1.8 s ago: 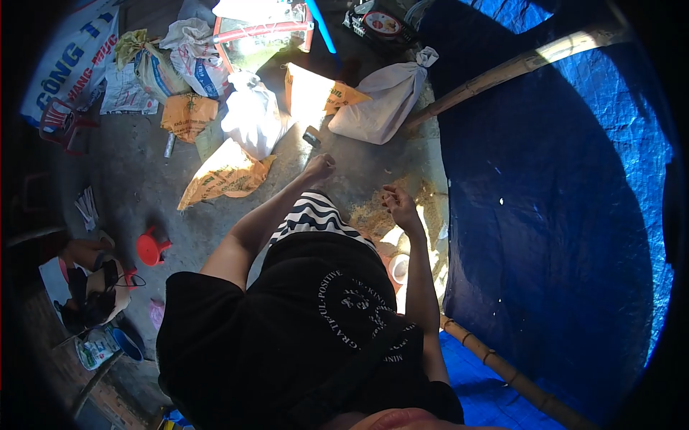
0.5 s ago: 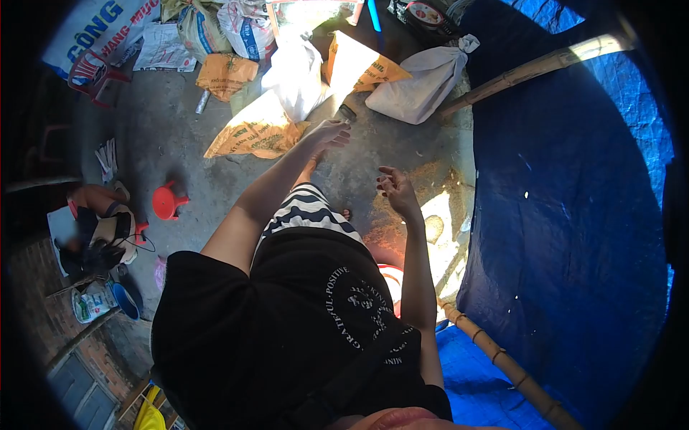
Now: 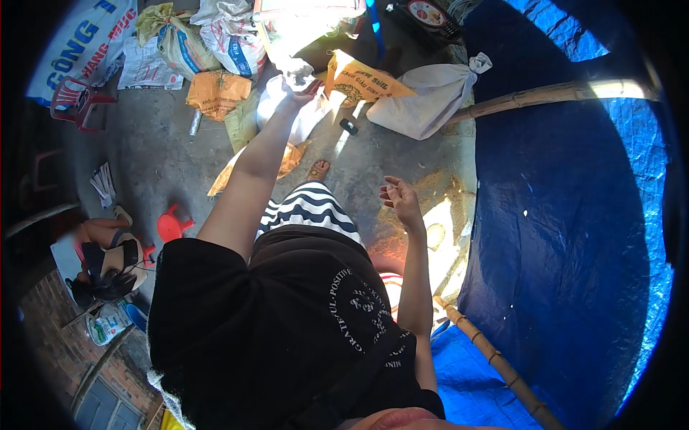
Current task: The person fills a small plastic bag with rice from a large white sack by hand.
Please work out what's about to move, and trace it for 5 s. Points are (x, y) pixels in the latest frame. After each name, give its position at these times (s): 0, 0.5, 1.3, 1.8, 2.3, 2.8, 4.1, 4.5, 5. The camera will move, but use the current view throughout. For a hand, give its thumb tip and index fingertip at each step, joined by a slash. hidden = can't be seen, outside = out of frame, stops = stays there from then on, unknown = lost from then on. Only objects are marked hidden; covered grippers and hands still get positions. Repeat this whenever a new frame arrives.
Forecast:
white woven sack: (295, 103) (288, 98) (292, 100) (337, 108) (410, 161) (407, 200) (417, 200) (412, 194) (412, 192)
left hand: (280, 77)/(314, 81) (307, 101)/(314, 109) (268, 64)/(275, 74) (327, 58)/(316, 82) (414, 125)/(406, 143) (412, 192)/(402, 199) (429, 201)/(421, 191) (408, 185)/(403, 184) (411, 182)/(407, 186)
right hand: (390, 186)/(386, 179) (390, 181)/(385, 177) (404, 195)/(397, 190) (410, 201)/(402, 195) (428, 221)/(421, 216) (429, 248)/(424, 241) (400, 213)/(420, 199) (412, 215)/(414, 210) (414, 202)/(411, 199)

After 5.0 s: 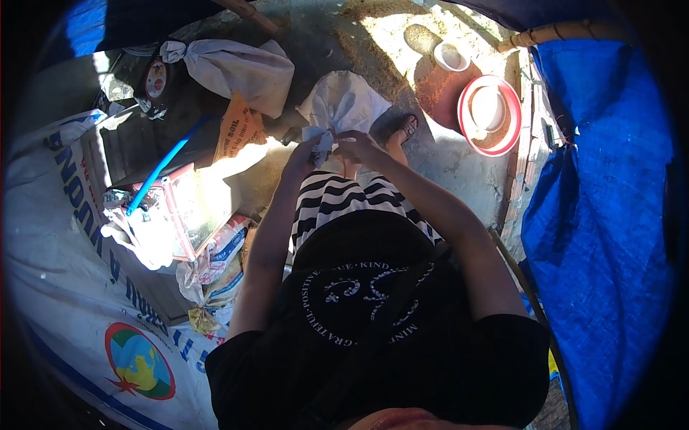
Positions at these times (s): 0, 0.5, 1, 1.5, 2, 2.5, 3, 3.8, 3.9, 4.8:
white woven sack: (341, 107) (346, 106) (353, 104) (352, 104) (344, 106) (349, 105) (348, 110) (340, 106) (342, 105) (359, 106)
thin brown tie string: hidden hidden hidden (338, 131) (336, 126) (359, 127) (352, 136) hidden hidden hidden
left hand: (319, 135)/(325, 135) (327, 134)/(336, 134) (340, 127)/(341, 119) (338, 132)/(333, 129) (318, 121)/(319, 132) (335, 130)/(328, 132) (334, 150)/(334, 138) (335, 142)/(339, 133) (333, 138)/(337, 131) (349, 139)/(345, 133)
right hand: (340, 141)/(337, 138) (345, 131)/(347, 139) (341, 135)/(341, 135) (340, 139)/(342, 140) (340, 149)/(345, 143) (344, 140)/(342, 143) (350, 141)/(352, 142) (346, 141)/(351, 142) (347, 142)/(351, 139) (355, 142)/(357, 134)

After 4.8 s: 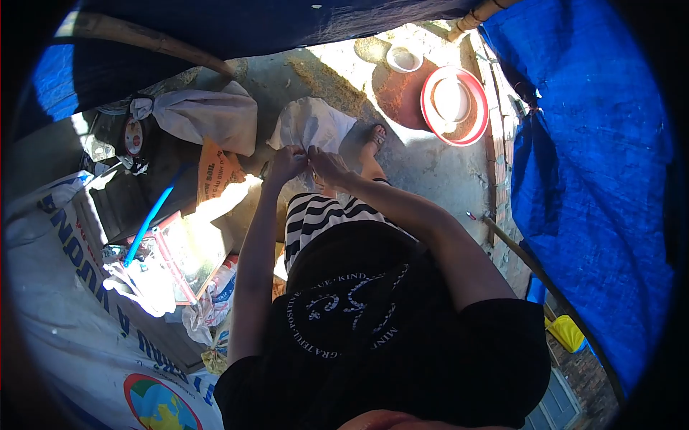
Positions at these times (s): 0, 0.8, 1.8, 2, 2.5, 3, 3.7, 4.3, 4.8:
white woven sack: (310, 127) (306, 130) (299, 133) (296, 134) (295, 142) (266, 166) (247, 218) (239, 224) (227, 220)
thin brown tie string: hidden (309, 164) (312, 178) (320, 161) (310, 151) (303, 111) (254, 173) (199, 245) (156, 292)
left hand: (307, 160)/(303, 155) (293, 158)/(295, 162) (307, 180)/(315, 178) (308, 164)/(315, 163) (262, 145)/(267, 141) (282, 164)/(271, 156) (244, 187)/(252, 176) (203, 243)/(203, 239) (155, 294)/(154, 294)
right hand: (313, 162)/(314, 154) (318, 163)/(317, 161) (313, 155)/(312, 157) (321, 150)/(316, 155) (309, 171)/(312, 180) (301, 142)/(308, 163) (260, 161)/(261, 172) (252, 214)/(251, 211) (246, 217)/(242, 209)

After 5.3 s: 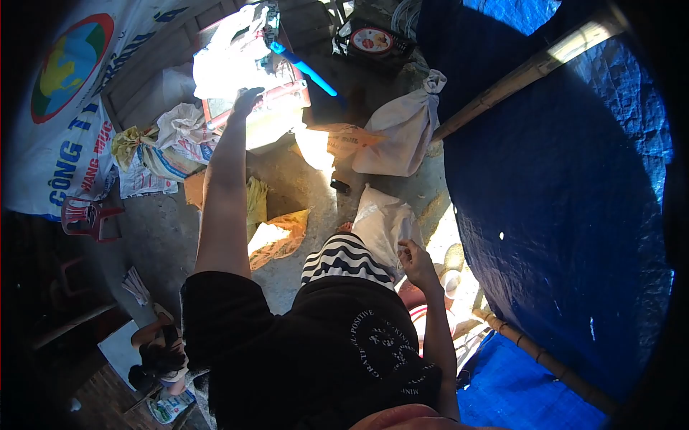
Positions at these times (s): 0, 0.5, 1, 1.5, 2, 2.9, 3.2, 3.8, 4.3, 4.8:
white woven sack: (384, 220) (383, 226) (407, 244) (413, 261) (414, 282) (411, 291) (413, 290) (421, 288) (421, 277) (439, 276)
left hand: (250, 88)/(252, 85) (270, 100)/(271, 98) (406, 235)/(398, 217) (408, 266)/(402, 270) (396, 296)/(393, 299) (388, 300)/(396, 279) (392, 288)/(390, 281) (406, 272)/(400, 270) (403, 271)/(401, 262) (350, 220)/(350, 220)
right hand: (401, 252)/(403, 243) (399, 260)/(401, 252) (420, 280)/(423, 271) (423, 314)/(427, 308) (407, 320)/(430, 304) (424, 316)/(426, 309) (427, 317)/(430, 311) (419, 316)/(441, 304) (399, 286)/(415, 269) (441, 284)/(440, 284)

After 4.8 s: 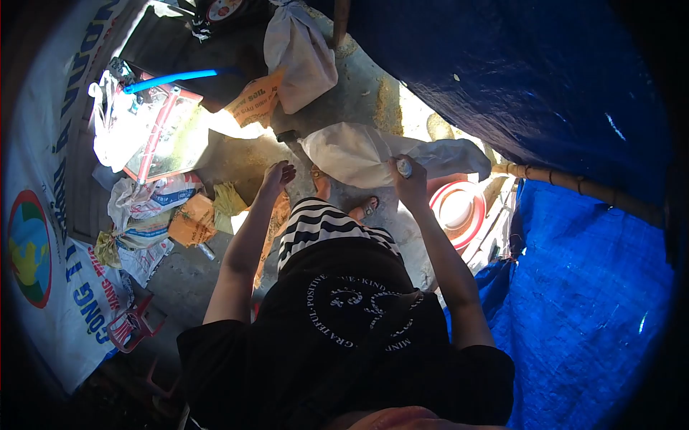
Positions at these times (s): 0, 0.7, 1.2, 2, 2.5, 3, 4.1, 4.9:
white woven sack: (385, 156) (482, 186) (392, 148) (380, 144) (406, 146) (399, 153) (434, 145) (483, 130)
left hand: (286, 162)/(289, 161) (302, 143)/(317, 148) (311, 150)/(307, 154) (328, 149)/(331, 150) (366, 154)/(360, 159) (359, 168)/(351, 153) (385, 170)/(377, 164) (445, 124)/(438, 117)
right hand: (393, 163)/(394, 165) (652, 274)/(650, 249) (501, 145)/(499, 143) (403, 187)/(402, 180) (379, 184)/(381, 184) (407, 170)/(407, 177) (483, 129)/(473, 135) (531, 124)/(520, 125)

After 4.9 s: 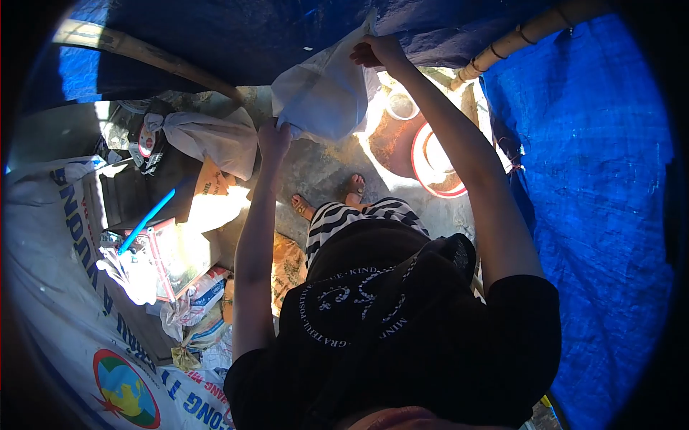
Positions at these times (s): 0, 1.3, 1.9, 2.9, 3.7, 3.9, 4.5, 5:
white woven sack: (323, 95) (337, 69) (307, 71) (339, 71) (339, 67) (323, 74) (341, 86) (331, 117)
left hand: (286, 124)/(282, 123) (277, 91)/(269, 81) (247, 94)/(244, 80) (257, 58)/(252, 45) (244, 46)/(240, 35) (224, 57)/(216, 45) (221, 74)/(223, 61) (301, 44)/(309, 31)
right hand: (363, 37)/(356, 49) (407, 7)/(394, 14) outside/(394, 1) outside outside/(478, 10) outside/(480, 14) (482, 16)/(485, 34) (433, 68)/(437, 18)

